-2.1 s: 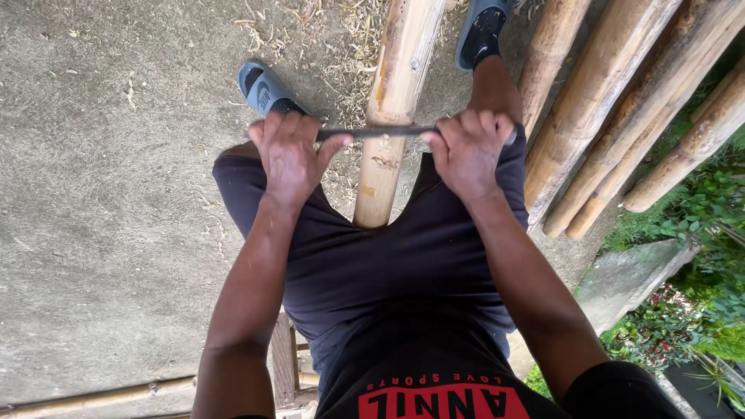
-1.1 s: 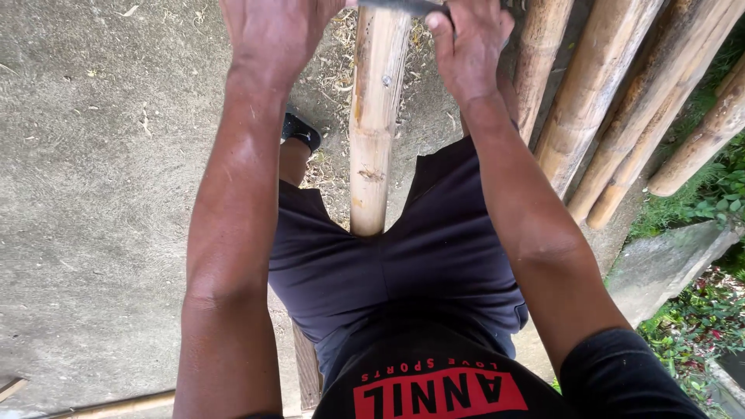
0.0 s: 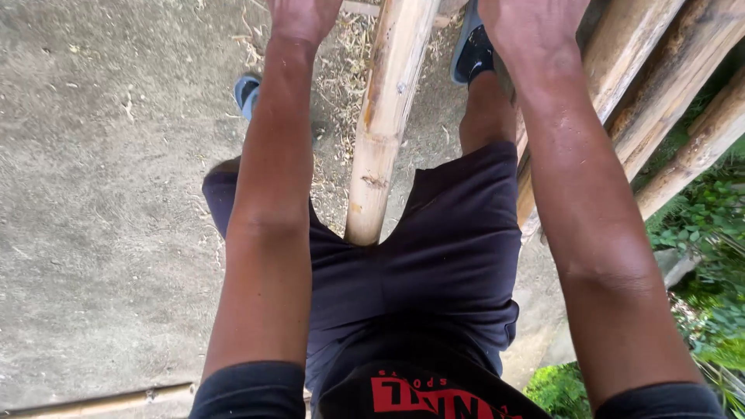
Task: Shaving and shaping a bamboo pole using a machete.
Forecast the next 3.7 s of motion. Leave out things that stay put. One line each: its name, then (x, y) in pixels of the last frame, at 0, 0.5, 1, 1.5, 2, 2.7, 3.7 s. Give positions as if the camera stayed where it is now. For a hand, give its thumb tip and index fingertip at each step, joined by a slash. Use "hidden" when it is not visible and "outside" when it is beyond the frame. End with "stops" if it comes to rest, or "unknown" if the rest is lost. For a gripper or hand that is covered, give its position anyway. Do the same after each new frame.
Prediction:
machete: (394, 89) (410, 17) (372, 129) (376, 84) (381, 29) (404, 48) outside
pale shaved bamboo pole: (383, 114) (383, 114) (383, 114) (383, 114) (383, 114) (383, 114) (420, 91)

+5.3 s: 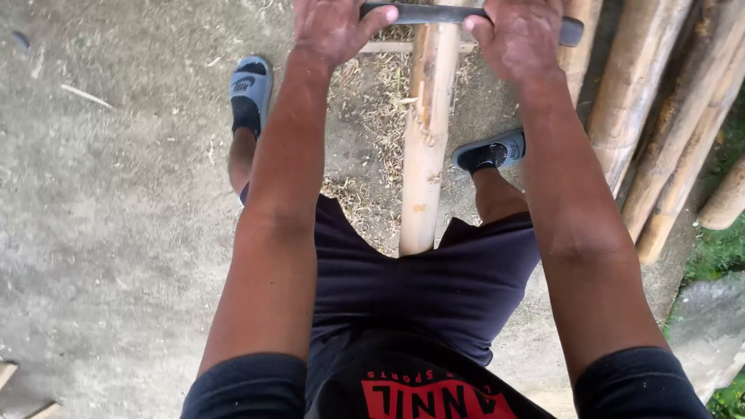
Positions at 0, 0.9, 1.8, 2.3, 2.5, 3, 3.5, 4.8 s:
machete: (431, 14) (414, 211) (438, 4) (438, 37) (432, 110) (427, 137) (427, 106) (418, 78)
left hand: (392, 18)/(373, 2) (386, 220)/(354, 209) (402, 12)/outside (401, 50)/(372, 45) (399, 111)/(368, 109) (393, 127)/(366, 120) (398, 101)/(373, 85) (392, 86)/(369, 73)
right hand: (466, 26)/(481, 20) (441, 218)/(456, 218) (473, 15)/(487, 18) (471, 52)/(489, 63) (465, 104)/(482, 119) (460, 124)/(479, 137) (459, 107)/(477, 119) (448, 102)/(459, 114)

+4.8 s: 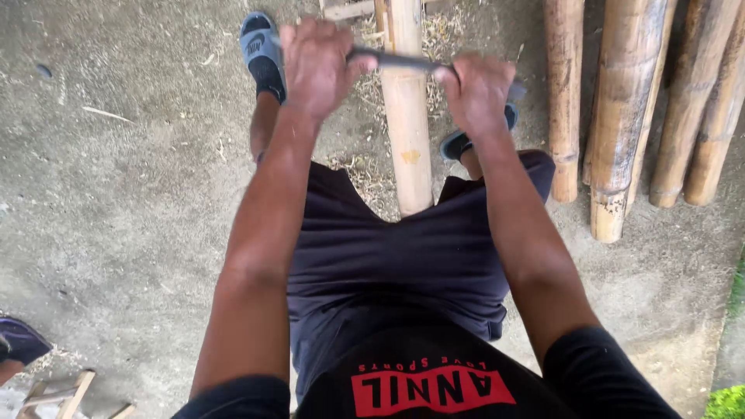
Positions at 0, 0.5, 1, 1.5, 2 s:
machete: (402, 62) (400, 69) (400, 74) outside outside
left hand: (375, 74)/(352, 66) (370, 79)/(345, 68) (371, 91)/(342, 82) (370, 2)/(339, 1) outside
right hand: (437, 81)/(451, 91) (429, 83)/(443, 88) (429, 89)/(445, 94) outside outside

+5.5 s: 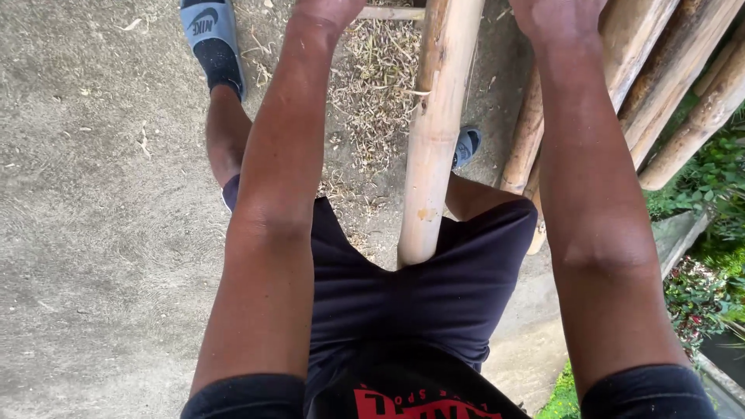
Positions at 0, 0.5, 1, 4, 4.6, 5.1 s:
machete: hidden (431, 154) (449, 34) hidden hidden (422, 163)

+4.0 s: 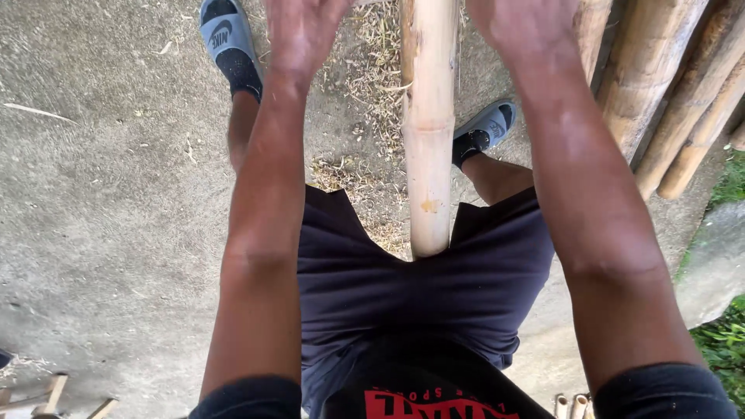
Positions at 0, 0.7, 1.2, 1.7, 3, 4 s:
machete: hidden hidden (435, 130) hidden (411, 173) (423, 154)

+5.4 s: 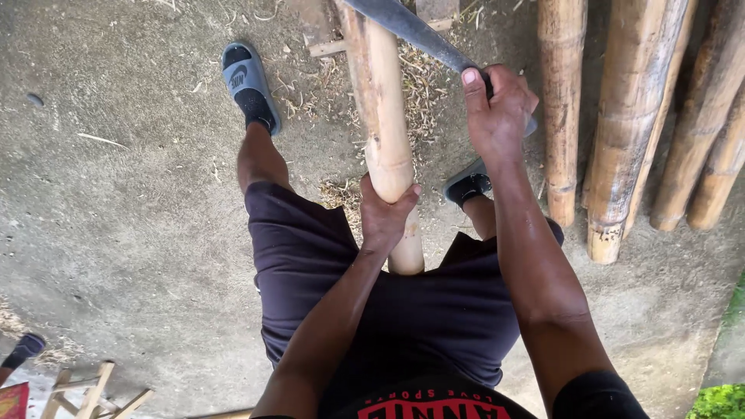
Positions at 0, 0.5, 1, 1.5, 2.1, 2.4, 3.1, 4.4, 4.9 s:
machete: (425, 38) outside hidden hidden outside outside outside outside (401, 23)
pale shaved bamboo pole: (384, 126) (395, 123) (386, 121) (371, 134) (390, 122) (386, 129) (376, 129) (383, 124) (385, 121)
left hand: (417, 187)/(386, 171) (389, 124)/(341, 84) (392, 184)/(412, 178) (398, 211)/(388, 200) (371, 237)/(398, 234) (371, 251)/(391, 254) (403, 190)/(384, 170) (403, 169)/(376, 151) (412, 186)/(382, 169)
right hand: (463, 72)/(476, 89) (436, 4)/(457, 8) unknown

